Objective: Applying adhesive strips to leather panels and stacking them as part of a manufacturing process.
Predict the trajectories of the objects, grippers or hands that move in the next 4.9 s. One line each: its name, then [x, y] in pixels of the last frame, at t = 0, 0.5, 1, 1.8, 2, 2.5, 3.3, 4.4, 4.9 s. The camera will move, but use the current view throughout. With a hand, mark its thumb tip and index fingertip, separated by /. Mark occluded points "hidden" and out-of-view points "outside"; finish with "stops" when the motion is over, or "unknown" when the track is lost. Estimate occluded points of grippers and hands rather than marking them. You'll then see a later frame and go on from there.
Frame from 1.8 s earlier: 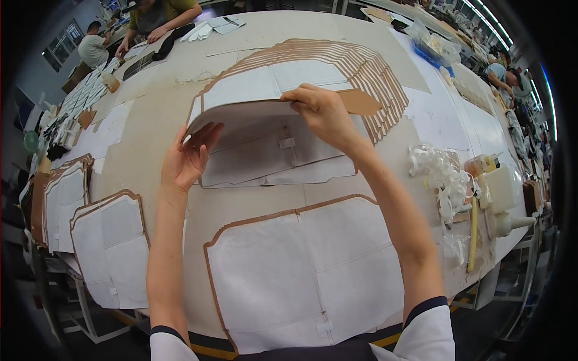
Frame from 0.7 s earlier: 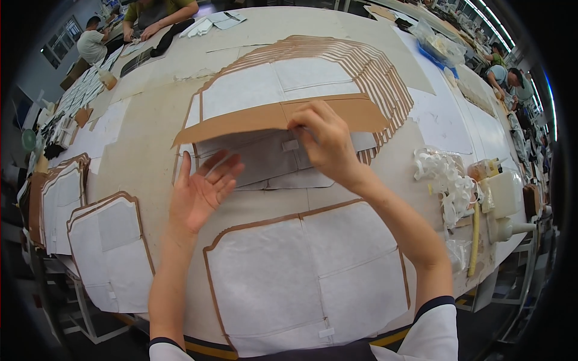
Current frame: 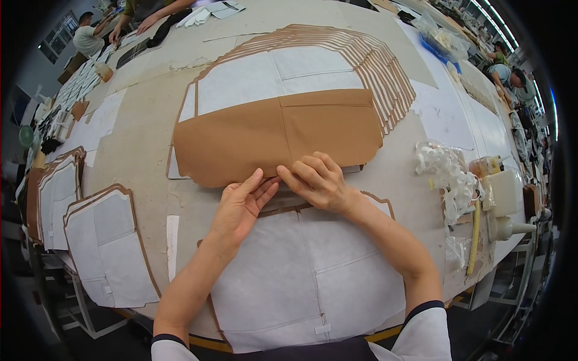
tan leather panel with white backing: [278, 135] [280, 102] [279, 109] stops
tan leather panel with white backing: [307, 269] [307, 269] [312, 274] [309, 307] [310, 309] [311, 308] [310, 305] [300, 269] [300, 270]
left hand: [255, 169]/[268, 169] [253, 138]/[263, 131] [262, 221]/[257, 211] [222, 304]/[226, 306] [218, 306]/[223, 308] [213, 309]/[219, 313] [214, 297]/[216, 303] [208, 215]/[205, 204] [208, 216]/[206, 205]
right hand: [294, 178]/[285, 171] [293, 59]/[282, 41] [324, 205]/[331, 195] [382, 305]/[375, 311] [383, 307]/[377, 312] [392, 297]/[387, 300] [388, 288]/[390, 287] [388, 236]/[388, 225] [388, 237]/[389, 227]

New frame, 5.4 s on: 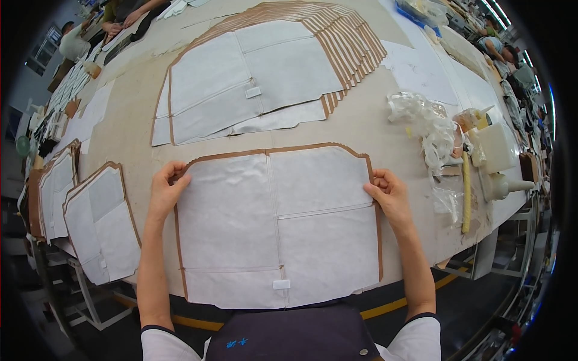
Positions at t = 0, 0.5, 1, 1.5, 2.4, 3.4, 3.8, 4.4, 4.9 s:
tan leather panel with white backing: [277, 224] [261, 219] [284, 220] stops
tangled bundle of white strips: [426, 122] [426, 122] [409, 132] [416, 140] [421, 124] [345, 55] [376, 64] [403, 80] [403, 80]
single white adhesive strip: hidden hidden hidden hidden hidden [474, 197] [481, 219] [469, 234] [421, 226]
left hand: [189, 177]/[188, 169] [182, 165]/[185, 153] [407, 128]/[396, 130] [403, 147]/[399, 147] [391, 119]/[408, 113] [335, 63]/[330, 59] [362, 65]/[360, 69] [406, 181]/[404, 174] [421, 230]/[419, 226]
right hand: [367, 184]/[368, 175] [395, 192]/[399, 180] [423, 144]/[427, 137] [450, 171]/[457, 165] [459, 224]/[467, 211] [520, 221]/[513, 220] [522, 290]/[522, 287] [468, 267]/[455, 263] [411, 293]/[421, 279]

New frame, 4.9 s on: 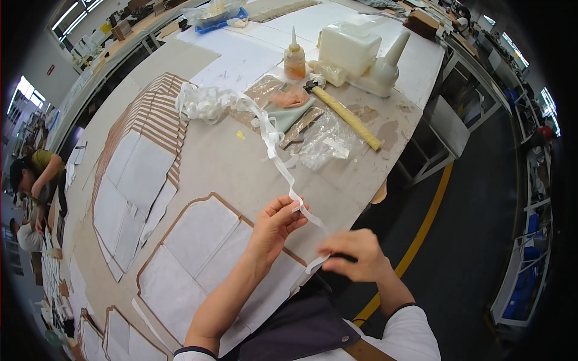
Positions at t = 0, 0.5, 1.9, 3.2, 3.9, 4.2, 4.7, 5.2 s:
single white adhesive strip: [296, 199] [289, 197] [206, 257] [174, 259] [172, 247] stops
left hand: [296, 204]/[299, 199] [291, 211]/[290, 195] [161, 277]/[161, 270] [166, 268]/[172, 269] [163, 258]/[162, 264] stops
right hand: [321, 267]/[322, 248] [286, 178]/[288, 175] [270, 234]/[268, 232] [173, 248]/[179, 246] [174, 238]/[180, 234] stops

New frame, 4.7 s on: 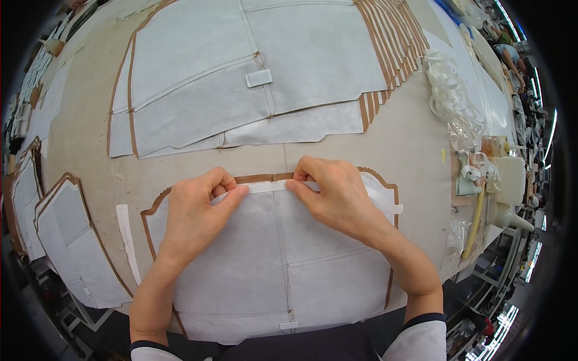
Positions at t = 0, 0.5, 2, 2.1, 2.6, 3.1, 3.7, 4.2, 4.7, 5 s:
single white adhesive strip: [268, 186] [267, 186] [288, 304] [288, 304] [288, 304] [288, 304] [288, 304] [298, 298] [274, 256] [263, 191]
left hand: [239, 191]/[227, 196] [239, 190]/[227, 195] [227, 186]/[224, 187] [231, 186]/[225, 190] [235, 190]/[227, 196] [233, 187]/[222, 196] [207, 178]/[206, 172] [294, 314]/[286, 294] [236, 257]/[229, 250] [227, 195]/[215, 195]
right hand: [293, 183]/[306, 184] [293, 183]/[306, 184] [258, 187]/[253, 181] [256, 195]/[250, 190] [247, 198]/[243, 193] [252, 197]/[244, 190] [284, 255]/[289, 251] outside [308, 247]/[315, 240] [298, 182]/[305, 182]

